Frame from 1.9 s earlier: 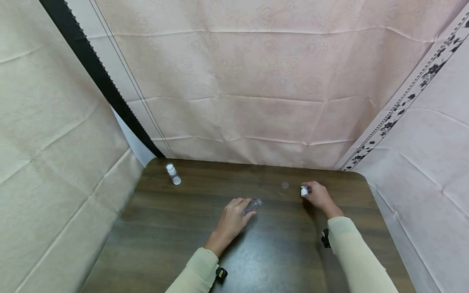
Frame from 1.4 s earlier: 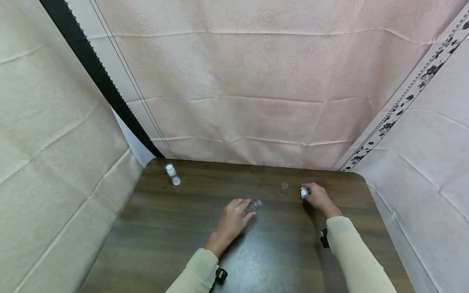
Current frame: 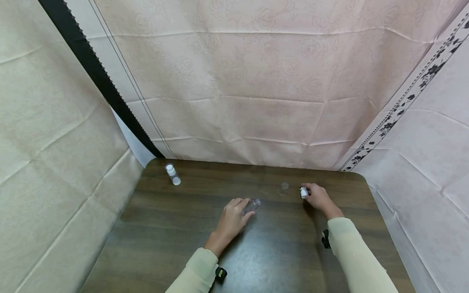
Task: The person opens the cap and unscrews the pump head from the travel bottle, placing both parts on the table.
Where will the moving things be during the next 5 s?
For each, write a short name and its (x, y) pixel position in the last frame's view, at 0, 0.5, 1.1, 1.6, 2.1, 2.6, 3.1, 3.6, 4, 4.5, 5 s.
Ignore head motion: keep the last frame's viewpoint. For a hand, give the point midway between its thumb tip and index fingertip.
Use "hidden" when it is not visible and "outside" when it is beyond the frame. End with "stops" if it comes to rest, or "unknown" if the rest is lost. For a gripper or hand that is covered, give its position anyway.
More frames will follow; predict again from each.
clear travel bottle: (251, 206) (251, 199) (250, 188) (252, 182) (257, 178) (256, 181) stops
left hand: (251, 207) (251, 200) (251, 188) (255, 182) (258, 178) (258, 180) (257, 181) (255, 181) (247, 180) (238, 182) (219, 186)
right hand: (302, 191) (304, 188) (303, 186) (298, 191) (285, 207) (275, 223) (271, 232) (269, 233) (267, 226) (262, 215) (254, 210)

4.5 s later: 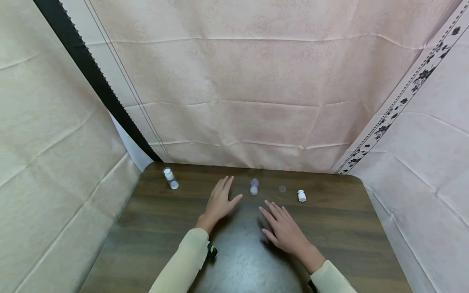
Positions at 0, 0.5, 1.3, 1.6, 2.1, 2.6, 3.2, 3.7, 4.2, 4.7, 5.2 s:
clear travel bottle: (172, 181) (172, 181) (172, 181) (172, 181) (172, 181) (172, 182) (172, 181) (173, 181) (177, 183) (183, 187) (193, 190)
white pump head: (169, 174) (169, 174) (169, 174) (169, 174) (169, 174) (168, 175) (168, 174) (169, 174) (173, 175) (180, 179) (191, 181)
clear plastic cap: (167, 171) (167, 171) (167, 171) (167, 171) (167, 171) (167, 171) (167, 171) (168, 170) (172, 172) (178, 175) (191, 178)
left hand: (235, 186) (217, 189) (186, 192) (176, 189) (167, 181) (170, 178) (171, 178) (172, 178) (177, 180) (184, 184) (195, 186)
right hand: (259, 219) (252, 213) (237, 212) (232, 210) (226, 208) (216, 212) (215, 215) (221, 211) (228, 207) unknown

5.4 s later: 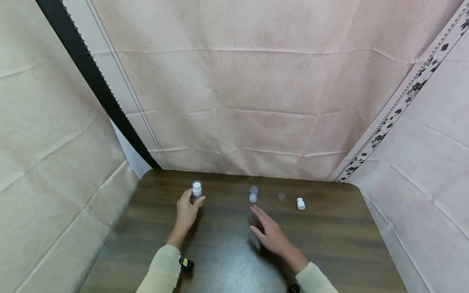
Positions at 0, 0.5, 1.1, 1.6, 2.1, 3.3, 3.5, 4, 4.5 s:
clear travel bottle: (197, 198) (212, 202) (227, 209) (241, 213) (253, 216) (261, 221) stops
white pump head: (197, 190) (215, 193) (236, 203) (251, 211) (262, 216) (271, 220) (271, 221) (272, 222) (273, 224)
clear plastic cap: (197, 186) (217, 189) (240, 201) (256, 210) (267, 215) (276, 221) (276, 221) (277, 222) (279, 224)
left hand: (200, 194) (216, 198) (233, 207) (244, 213) (254, 217) (261, 220) (261, 220) (262, 221) (263, 224)
right hand: (249, 216) (264, 213) (274, 212) (277, 211) (275, 212) (268, 220) (268, 221) stops

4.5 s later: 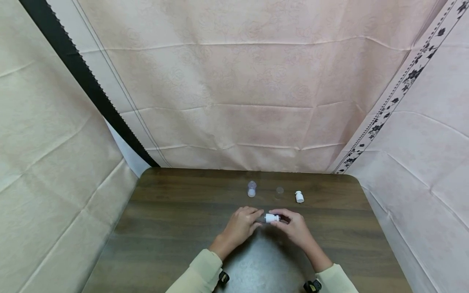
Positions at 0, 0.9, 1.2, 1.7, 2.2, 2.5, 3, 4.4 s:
clear travel bottle: (261, 218) (255, 218) (254, 217) (246, 214) (243, 212) stops
white pump head: (271, 218) (265, 217) (265, 216) (257, 210) (253, 208) stops
clear plastic cap: (277, 218) (277, 217) (278, 215) (278, 212) (282, 209) (283, 208) (280, 207) (277, 207)
left hand: (262, 218) (256, 218) (256, 218) (248, 213) (245, 212) stops
right hand: (269, 218) (272, 217) (273, 215) (276, 212) (280, 210) (279, 210) (278, 208) (274, 208)

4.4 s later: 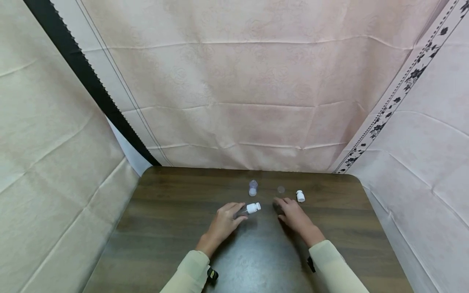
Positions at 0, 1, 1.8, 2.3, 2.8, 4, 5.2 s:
clear travel bottle: (243, 212) (248, 213) (258, 216) stops
white pump head: (253, 208) (259, 210) (268, 216) stops
left hand: (244, 211) (250, 213) (258, 215) stops
right hand: (275, 208) (276, 209) (270, 212) (267, 214) (265, 217) (266, 217) (269, 213)

